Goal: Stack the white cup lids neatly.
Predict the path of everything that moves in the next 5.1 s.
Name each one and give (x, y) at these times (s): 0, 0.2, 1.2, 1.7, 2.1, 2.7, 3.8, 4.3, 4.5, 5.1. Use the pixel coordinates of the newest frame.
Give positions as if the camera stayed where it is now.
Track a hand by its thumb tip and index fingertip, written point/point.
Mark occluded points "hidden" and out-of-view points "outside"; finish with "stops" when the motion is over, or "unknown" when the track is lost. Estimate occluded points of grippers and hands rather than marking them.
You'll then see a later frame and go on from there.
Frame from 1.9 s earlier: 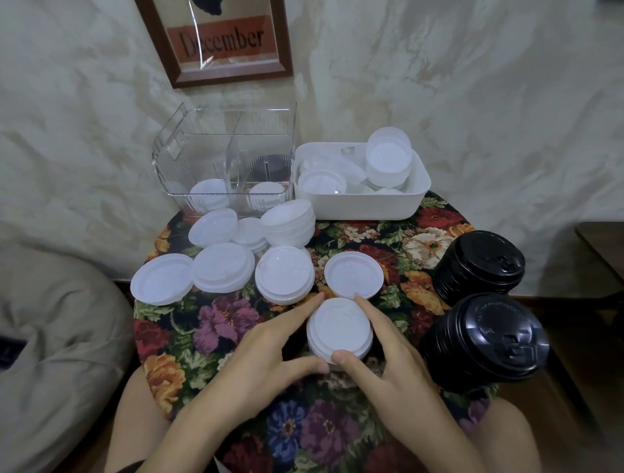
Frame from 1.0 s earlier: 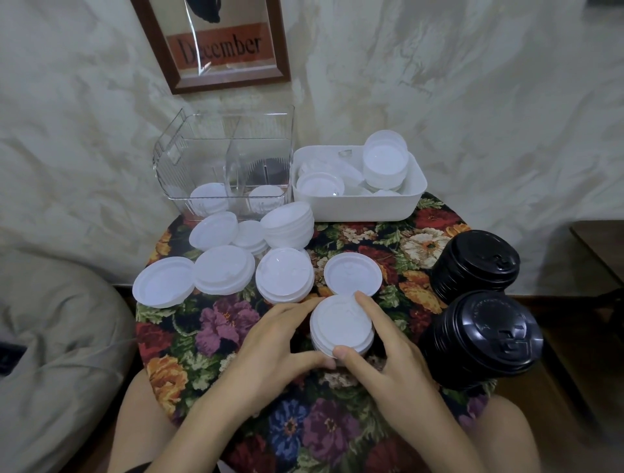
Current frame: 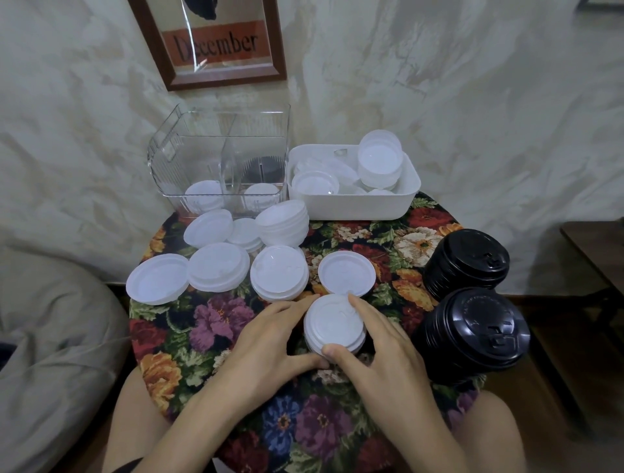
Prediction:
translucent plastic lid: (315, 184) (315, 184) (345, 189) (359, 192) (338, 247) stops
bunch of translucent lids: (379, 160) (379, 160) (379, 160) (379, 160) (379, 160) (379, 160) (379, 160) (385, 161) (383, 158) (338, 189)
translucent plastic lid: (336, 171) (336, 171) (336, 171) (336, 171) (336, 171) (344, 170) (353, 195) (352, 183) (361, 193) hidden
left hand: (334, 360)/(325, 290) (337, 356)/(326, 288) (336, 190)/(325, 189) (343, 197)/(344, 197) (350, 198)/(355, 192) (321, 168)/(330, 168) (376, 153)/(359, 157) (371, 162)/(361, 167) (368, 165)/(360, 163) (319, 189)/(317, 180)

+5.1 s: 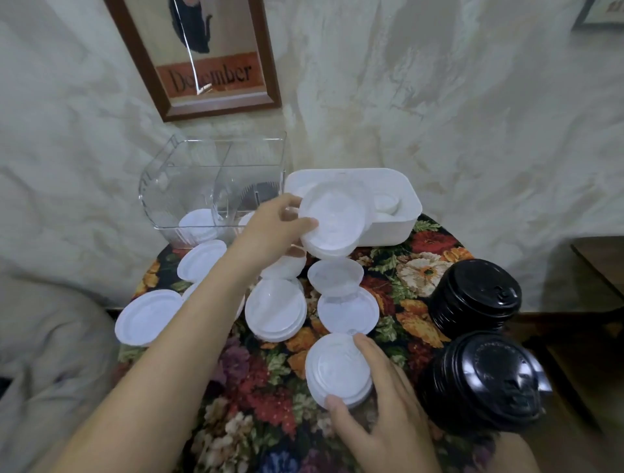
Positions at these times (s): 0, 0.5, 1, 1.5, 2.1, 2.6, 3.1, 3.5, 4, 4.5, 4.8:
stack of white cup lids: (338, 370) (338, 372) (338, 369) (338, 370) (337, 371) (338, 370) (339, 370) (339, 371) (339, 371) (345, 390) (343, 397)
bunch of translucent lids: (334, 218) (342, 257) stops
translucent plastic lid: hidden hidden hidden (349, 211) (346, 233) (353, 242) stops
small bunch of white cup lids: hidden (307, 196) (307, 196) (307, 196) (307, 196) (317, 197) (324, 197) (329, 198) (333, 204) (318, 358) (330, 356)
left hand: (314, 220)/(313, 210) (331, 233)/(321, 225) (341, 208)/(344, 214) (325, 214)/(335, 222) (322, 222)/(333, 228) (340, 196)/(345, 183) (331, 197)/(335, 187) (341, 203)/(319, 182) (346, 219)/(328, 177) (332, 395)/(311, 316) (337, 397)/(329, 314)

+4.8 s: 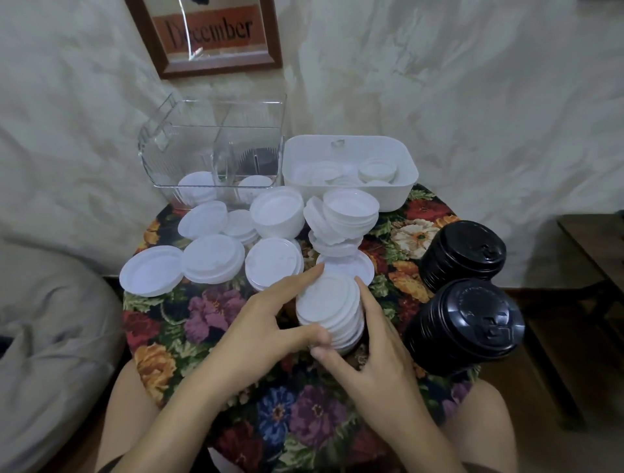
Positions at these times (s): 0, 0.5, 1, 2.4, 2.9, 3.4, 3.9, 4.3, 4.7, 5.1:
stack of white cup lids: (338, 334) (334, 318) (333, 318) (331, 318) (331, 318) (330, 319) (329, 323) (334, 321) (334, 338) (332, 327)
small bunch of white cup lids: (327, 300) (284, 309) (269, 336) (287, 336) (287, 336) (287, 336) (266, 339) (281, 305) (331, 313) (332, 313)
left hand: (333, 335)/(327, 264) (291, 330)/(276, 273) (289, 336)/(279, 290) (324, 351)/(314, 287) (325, 352)/(316, 291) (324, 348)/(317, 288) (280, 360)/(262, 298) (291, 323)/(274, 269) (328, 329)/(331, 277) (325, 330)/(323, 278)
right hand: (314, 349)/(352, 277) (324, 344)/(352, 284) (330, 335)/(356, 279) (317, 347)/(347, 291) (324, 340)/(342, 281) (318, 344)/(345, 284) (319, 348)/(348, 288) (317, 348)/(349, 287) (312, 357)/(355, 277) (329, 336)/(353, 280)

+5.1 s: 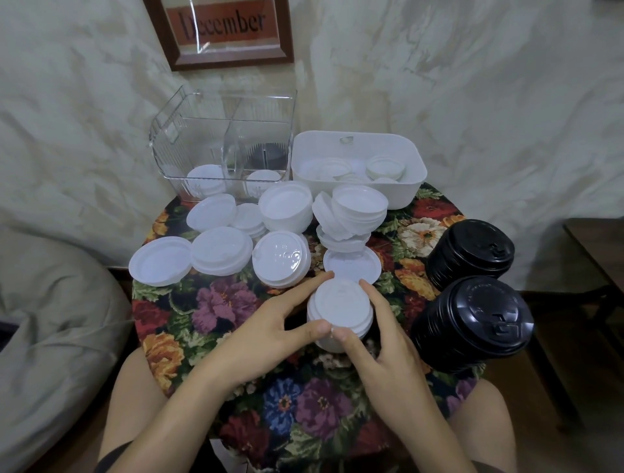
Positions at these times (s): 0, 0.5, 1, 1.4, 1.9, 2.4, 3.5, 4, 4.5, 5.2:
stack of white cup lids: (340, 321) (339, 314) (340, 313) (339, 313) (339, 314) (338, 314) (341, 311) (341, 312) (341, 312) (332, 306)
white cup lid: hidden hidden hidden hidden hidden (335, 166) (338, 171) (342, 160) (299, 229) (249, 317)
white cup lid: hidden hidden hidden hidden hidden hidden hidden (354, 159) (315, 218) (257, 312)
left hand: (334, 324)/(332, 272) (337, 346)/(336, 271) (338, 348)/(340, 271) (336, 338)/(341, 275) (340, 347)/(340, 273) (298, 306)/(328, 272) (340, 167)/(338, 158) (345, 145)/(343, 137) (297, 209)/(300, 184) (266, 313)/(256, 275)
right hand: (339, 329)/(362, 275) (333, 331)/(354, 275) (325, 330)/(349, 271) (319, 331)/(346, 278) (332, 333)/(350, 280) (327, 336)/(352, 282) (326, 345)/(351, 282) (328, 344)/(351, 281) (331, 341)/(352, 282) (328, 327)/(351, 270)

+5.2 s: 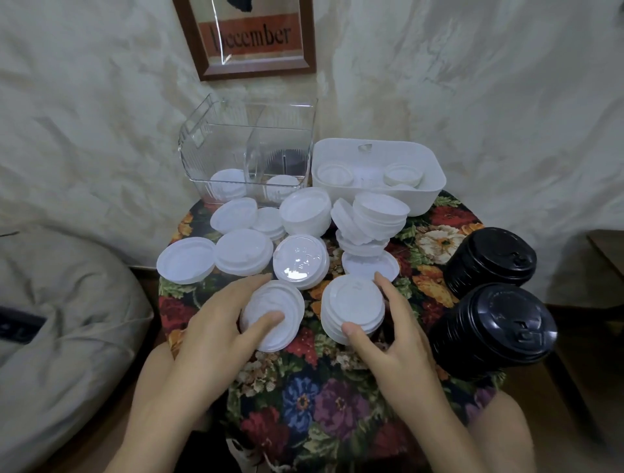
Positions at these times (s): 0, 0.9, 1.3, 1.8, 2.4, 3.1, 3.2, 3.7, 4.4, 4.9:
white cup lid: (272, 315) (348, 297) (350, 297) (346, 298) (352, 300) (350, 301) (351, 300) hidden hidden hidden
white cup lid: (280, 311) (265, 299) (265, 299) (265, 299) (265, 299) (265, 299) (265, 299) (273, 308) (332, 279) (352, 297)
left hand: (288, 312)/(278, 276) (355, 324)/(351, 258) (351, 325)/(352, 262) (361, 333)/(344, 270) (350, 328)/(340, 273) (333, 315)/(337, 269) (331, 317)/(336, 269) (283, 333)/(283, 304) (330, 273)/(324, 241) (353, 292)/(347, 267)
right hand: (348, 329)/(370, 273) (347, 330)/(386, 269) (353, 324)/(374, 273) (353, 329)/(369, 279) (355, 319)/(374, 272) (341, 328)/(367, 273) (340, 326)/(368, 273) (339, 326)/(369, 274) (339, 325)/(366, 272) (340, 333)/(374, 266)

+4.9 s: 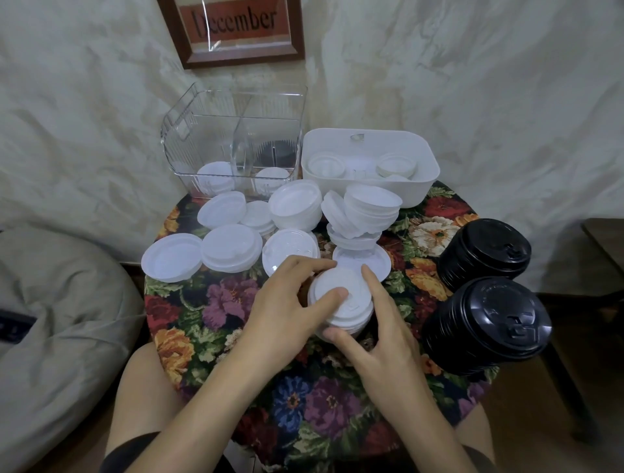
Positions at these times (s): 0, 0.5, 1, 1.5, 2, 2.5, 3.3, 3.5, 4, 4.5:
stack of white cup lids: (343, 311) (342, 308) (348, 307) (349, 306) (352, 299) (351, 299) (350, 301) (350, 303) (350, 318) (350, 322)
few nested white cup lids: (396, 165) (396, 165) (396, 165) (396, 165) (389, 157) (395, 168) (401, 159) (401, 146) (339, 275) (349, 297)
left hand: (343, 288)/(337, 262) (325, 301)/(331, 264) (332, 306)/(337, 270) (387, 159)/(390, 150) (395, 182)/(387, 181) (387, 176)/(384, 171) (400, 150)/(397, 142) (399, 132)/(398, 129) (332, 250)/(340, 248) (344, 278)/(345, 270)
right hand: (328, 332)/(364, 262) (335, 321)/(359, 268) (336, 324)/(364, 269) (332, 333)/(357, 273) (337, 324)/(360, 268) (329, 325)/(358, 270) (331, 334)/(360, 272) (330, 332)/(360, 273) (332, 322)/(363, 272) (334, 333)/(370, 268)

